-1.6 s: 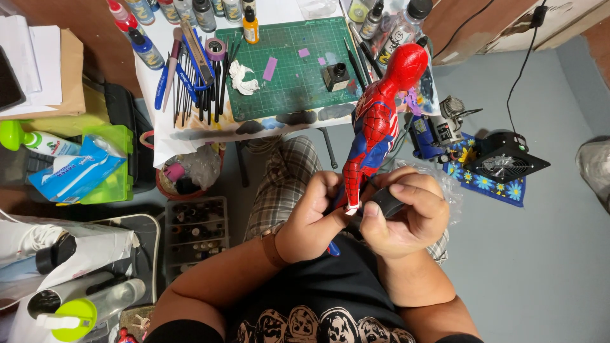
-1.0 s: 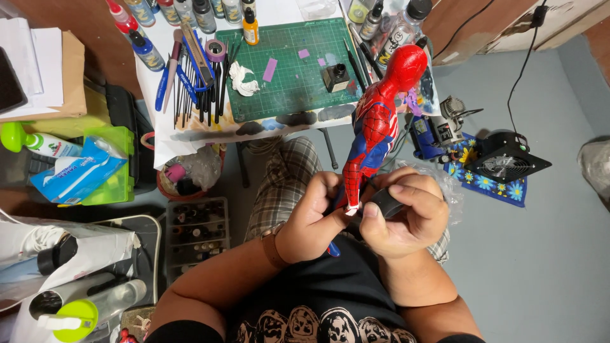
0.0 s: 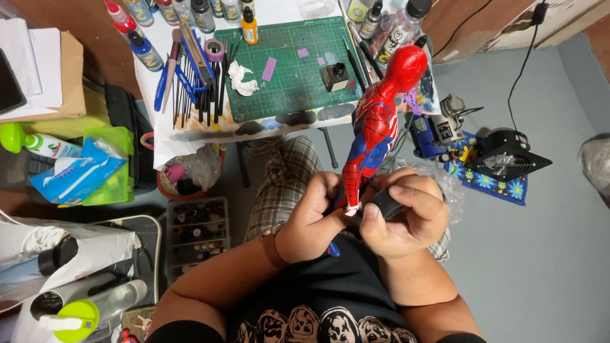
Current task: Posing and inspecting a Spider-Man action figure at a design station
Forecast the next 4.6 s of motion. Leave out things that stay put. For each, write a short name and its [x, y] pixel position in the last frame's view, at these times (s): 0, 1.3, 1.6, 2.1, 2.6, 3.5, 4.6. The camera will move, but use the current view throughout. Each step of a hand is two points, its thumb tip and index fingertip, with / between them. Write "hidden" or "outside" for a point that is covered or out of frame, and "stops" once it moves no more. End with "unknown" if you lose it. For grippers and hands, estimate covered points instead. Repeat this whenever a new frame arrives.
red and blue Spider-Man action figure: [370, 145] [365, 151] [365, 151] [366, 152] [367, 151] [363, 153] [306, 115]
black bottle cap with applicator brush: [385, 203] [388, 207] [388, 208] [389, 209] [394, 211] [391, 211] [375, 70]
left hand: [355, 210]/[349, 190] [352, 215]/[351, 192] [351, 214]/[349, 195] [354, 214]/[350, 195] [354, 214]/[351, 195] [351, 216]/[349, 194] [307, 165]/[305, 152]
right hand: [364, 206]/[393, 193] [369, 210]/[397, 197] [368, 210]/[396, 198] [371, 210]/[398, 198] [374, 214]/[401, 203] [370, 213]/[396, 200] [372, 75]/[381, 59]

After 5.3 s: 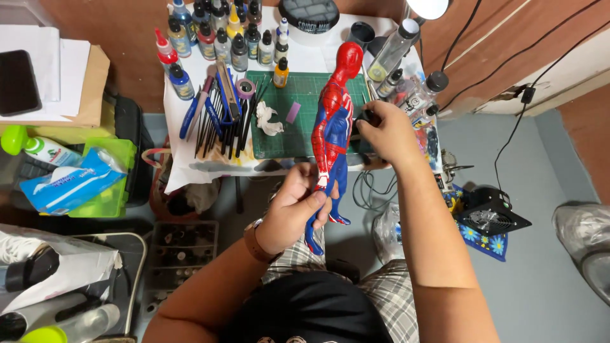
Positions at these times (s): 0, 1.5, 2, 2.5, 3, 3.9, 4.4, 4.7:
red and blue Spider-Man action figure: [331, 143] [377, 169] [390, 183] [391, 187] stops
black bottle cap with applicator brush: [371, 117] [432, 237] [424, 245] [417, 251] [416, 250] [417, 251] [424, 254] [427, 255]
left hand: [322, 192]/[321, 172] [354, 231]/[350, 208] [363, 242]/[355, 216] [363, 247]/[354, 219] stops
right hand: [359, 123]/[362, 110] [417, 242]/[436, 225] [406, 246]/[433, 236] [394, 248]/[424, 240] [394, 248]/[422, 239] [395, 249]/[422, 239] [405, 255]/[429, 242] [406, 256]/[431, 243]

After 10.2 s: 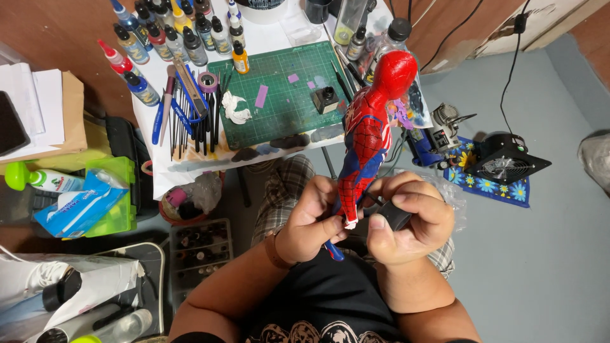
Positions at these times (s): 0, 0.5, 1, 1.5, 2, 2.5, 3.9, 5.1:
red and blue Spider-Man action figure: [362, 158] [365, 160] [362, 158] [362, 158] [362, 159] [362, 160] [361, 159] [335, 145]
black bottle cap with applicator brush: [393, 214] [401, 218] [396, 216] [392, 216] [391, 216] [391, 216] [387, 218] [422, 172]
left hand: [345, 224]/[332, 196] [345, 224]/[333, 195] [345, 222]/[332, 194] [344, 224]/[332, 195] [343, 224]/[331, 197] [344, 224]/[331, 196] [342, 223]/[331, 198] [330, 202]/[322, 181]
right hand: [369, 216]/[393, 204] [379, 221]/[403, 206] [372, 217]/[396, 205] [369, 218]/[394, 204] [369, 217]/[394, 204] [369, 218]/[393, 206] [365, 219]/[390, 207] [407, 173]/[424, 160]

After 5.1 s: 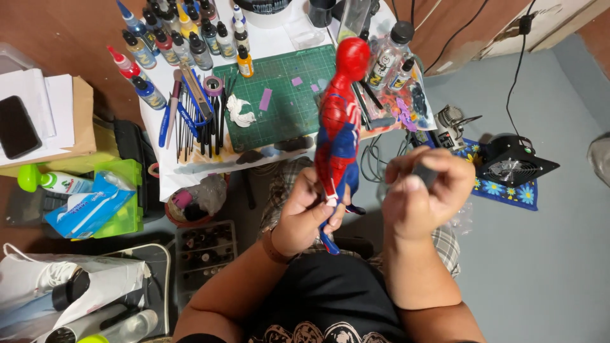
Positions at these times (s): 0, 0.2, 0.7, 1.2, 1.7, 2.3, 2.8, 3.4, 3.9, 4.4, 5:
red and blue Spider-Man action figure: [337, 148] [314, 138] [285, 122] [291, 119] [325, 133] [368, 153] [368, 156] [373, 160] stops
black bottle cap with applicator brush: [424, 174] [406, 120] [345, 88] [345, 89] [412, 189] [404, 223] [394, 222] [390, 227] stops
left hand: [333, 204]/[325, 183] [314, 194]/[307, 172] [289, 175]/[279, 154] [288, 175]/[288, 156] [314, 191]/[317, 169] [341, 216]/[343, 194] [341, 216]/[337, 190] [340, 220]/[334, 195] stops
right hand: [409, 175]/[426, 162] [397, 121]/[412, 113] [336, 96]/[339, 79] [336, 97]/[338, 83] [392, 205]/[411, 169] [381, 227]/[405, 210] [368, 223]/[395, 207] [365, 229]/[389, 212] stops

